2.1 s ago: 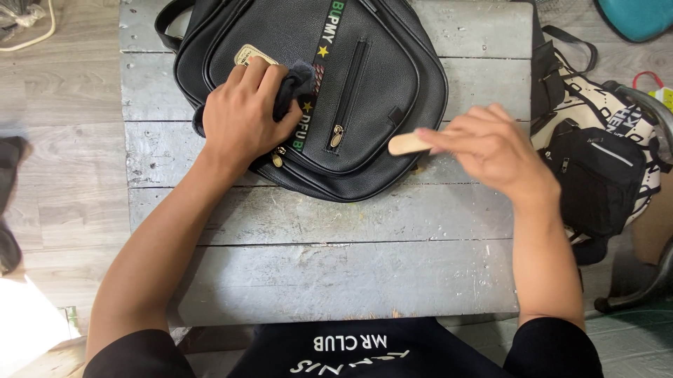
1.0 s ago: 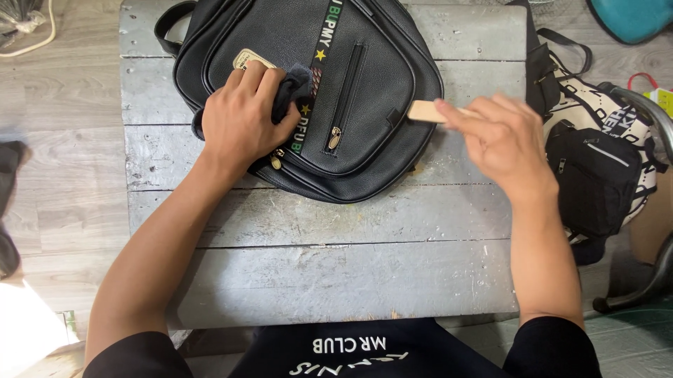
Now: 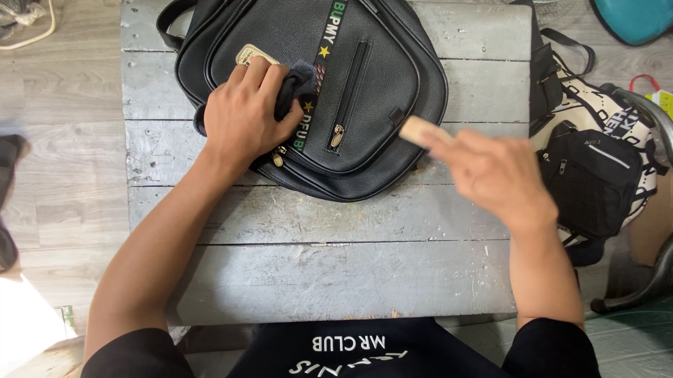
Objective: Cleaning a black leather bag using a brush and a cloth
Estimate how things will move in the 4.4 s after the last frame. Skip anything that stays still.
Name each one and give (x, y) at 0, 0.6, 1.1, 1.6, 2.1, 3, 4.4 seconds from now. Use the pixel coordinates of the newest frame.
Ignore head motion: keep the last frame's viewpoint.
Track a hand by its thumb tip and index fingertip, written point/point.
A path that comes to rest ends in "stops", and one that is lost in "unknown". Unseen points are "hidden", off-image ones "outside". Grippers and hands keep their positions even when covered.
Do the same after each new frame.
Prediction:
wooden-handled brush: (433, 139) (389, 183) (408, 164) (440, 129) (438, 130) (454, 117) (455, 78)
dark blue-grey cloth: (292, 87) (293, 87) (293, 86) (293, 86) (294, 86) (294, 84) (339, 130)
left hand: (298, 94)/(280, 79) (298, 95)/(281, 80) (297, 95)/(281, 78) (297, 96)/(278, 81) (297, 96)/(280, 80) (297, 95)/(280, 80) (413, 138)/(414, 138)
right hand: (443, 148)/(411, 142) (414, 180)/(375, 176) (426, 161)/(389, 159) (453, 147)/(430, 130) (436, 151)/(415, 130) (455, 134)/(442, 140) (460, 88)/(443, 111)

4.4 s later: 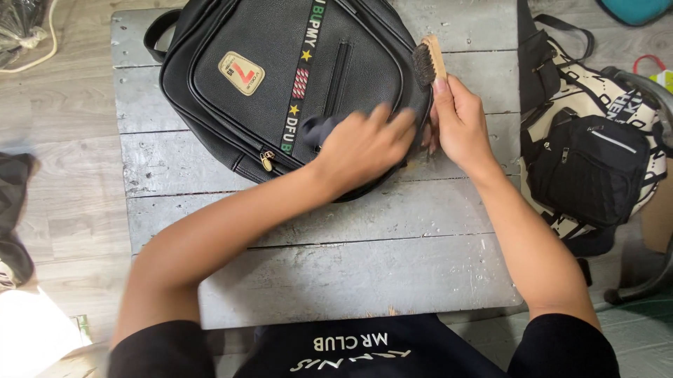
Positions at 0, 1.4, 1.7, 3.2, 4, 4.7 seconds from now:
black leather backpack: (298, 84) (293, 94) (300, 92) (327, 75) (353, 124) (350, 120)
wooden-handled brush: (434, 71) (412, 104) (433, 89) (454, 73) (382, 119) (267, 203)
dark blue-grey cloth: (322, 130) (166, 50) (178, 64) hidden (212, 58) (226, 63)
left hand: (396, 134)/(397, 133) (203, 52)/(142, 43) (214, 59)/(153, 30) unknown
right hand: (440, 81)/(426, 104) (392, 136)/(434, 148) (407, 125)/(431, 132) (433, 101)/(451, 98) (388, 148)/(400, 132) (286, 218)/(264, 202)

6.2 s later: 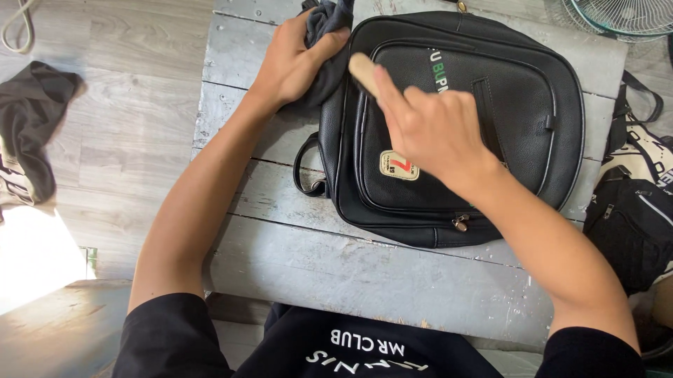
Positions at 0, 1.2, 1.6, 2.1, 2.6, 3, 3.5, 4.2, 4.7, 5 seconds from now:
black leather backpack: (452, 128) (460, 127) (467, 131) (488, 137) stops
wooden-handled brush: (373, 82) (351, 119) (348, 160) (477, 114) (469, 119) (463, 118) (469, 109) (471, 112) (475, 117) (532, 126)
dark blue-grey cloth: (326, 44) (327, 47) (342, 47) (361, 197) (365, 79) (357, 93) (357, 219) (351, 233) (394, 223) (403, 118)
left hand: (345, 34)/(332, 42) (348, 37)/(335, 42) (340, 38)/(332, 27) (351, 206)/(355, 195) (361, 99)/(356, 82) (355, 112)/(348, 96) (363, 226)/(346, 215) (361, 231)/(354, 236) (421, 242)/(422, 235) (427, 142)/(396, 111)
right hand: (383, 102)/(377, 69) (353, 164)/(358, 112) (366, 203)/(356, 155) (493, 134)/(483, 104) (488, 137)/(476, 110) (480, 137)/(473, 112) (484, 130)/(475, 106) (487, 131)/(475, 106) (498, 138)/(484, 114) (559, 140)/(552, 166)

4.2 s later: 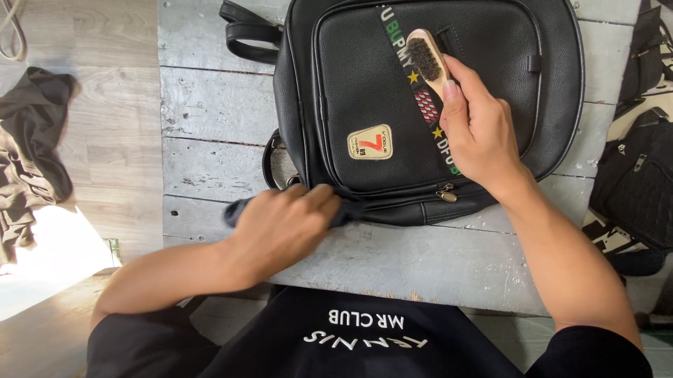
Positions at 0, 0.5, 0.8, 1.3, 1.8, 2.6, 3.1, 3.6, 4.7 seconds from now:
black leather backpack: (426, 101) (426, 101) (429, 96) (420, 92) (368, 64) (360, 67) (361, 67) (369, 55) (392, 40)
wooden-handled brush: (431, 65) (435, 69) (509, 73) (559, 53) (440, 144) (408, 167) (478, 105) (441, 142) (500, 67)
dark blue-grey cloth: (316, 212) (358, 198) (350, 82) (352, 34) (319, 50) (304, 60) (308, 62) (318, 64) (371, 49)
left hand: (326, 210)/(319, 215) (388, 217)/(388, 210) (380, 106)/(342, 75) (382, 22)/outside (354, 43)/(328, 23) (369, 74)/(355, 50) (369, 76)/(358, 51) (378, 92)/(367, 77) (460, 64)/(458, 68)
right hand: (448, 85)/(439, 57) (462, 92)/(446, 65) (540, 85)/(537, 118) (532, 86)/(541, 112) (455, 156)/(443, 120) (438, 141)/(415, 139) (488, 105)/(476, 96) (488, 118)/(460, 120) (490, 84)/(510, 42)

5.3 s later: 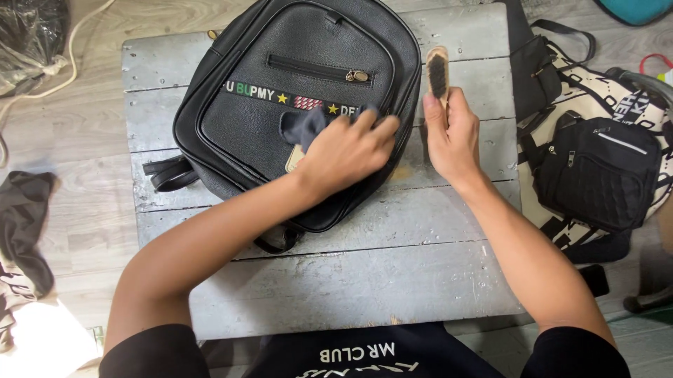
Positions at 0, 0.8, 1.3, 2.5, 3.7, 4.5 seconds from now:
black leather backpack: (299, 105) (299, 105) (299, 105) (299, 105) (299, 105) (275, 136)
wooden-handled brush: (439, 82) (437, 85) (434, 85) (475, 96) (465, 81) (415, 112)
dark blue-grey cloth: (313, 126) (341, 108) (356, 134) (355, 153) (346, 151) (275, 88)
left hand: (382, 139)/(384, 139) (391, 133)/(390, 132) (349, 178)/(354, 145) (363, 170)/(369, 167) (367, 168)/(368, 170) (236, 97)/(238, 61)
right hand: (429, 97)/(428, 104) (430, 99)/(431, 112) (431, 100)/(432, 115) (430, 120)/(449, 140) (420, 105)/(433, 105) (405, 149)/(429, 152)

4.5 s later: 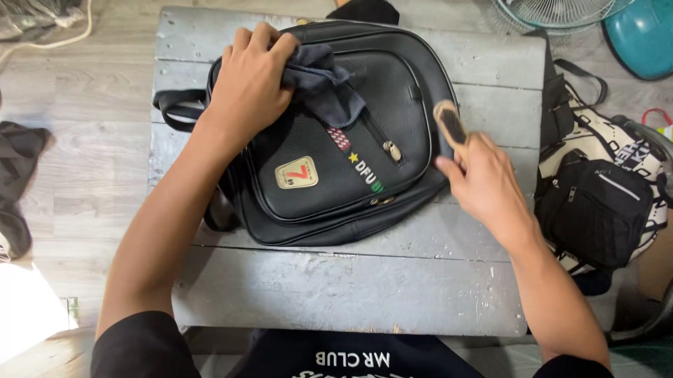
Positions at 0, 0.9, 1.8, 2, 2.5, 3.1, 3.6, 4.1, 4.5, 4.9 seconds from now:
black leather backpack: (331, 134) (308, 157) (304, 133) (301, 138) (298, 139) (295, 140) (295, 140) (297, 138) (301, 139) (303, 135)
wooden-handled brush: (453, 131) (428, 95) (425, 176) (368, 232) (362, 237) (344, 236) (341, 229) (398, 195) (441, 154) (409, 170)
dark blue-grey cloth: (320, 84) (327, 157) (350, 120) (343, 105) (341, 102) (342, 104) (344, 104) (344, 101) (345, 103) (333, 87)
left hand: (279, 86)/(289, 51) (284, 178)/(301, 141) (321, 128)/(340, 98) (316, 118)/(331, 87) (309, 121)/(326, 86) (311, 121)/(326, 87) (312, 122)/(326, 87) (312, 118)/(328, 87) (313, 117)/(329, 88) (300, 110)/(320, 78)
right hand: (437, 166)/(461, 172) (414, 123)/(431, 130) (410, 219)/(421, 178) (385, 231)/(374, 220) (384, 226)/(368, 225) (368, 229)/(352, 220) (371, 217)/(344, 219) (433, 184)/(395, 190) (465, 156)/(450, 145) (421, 185)/(414, 164)

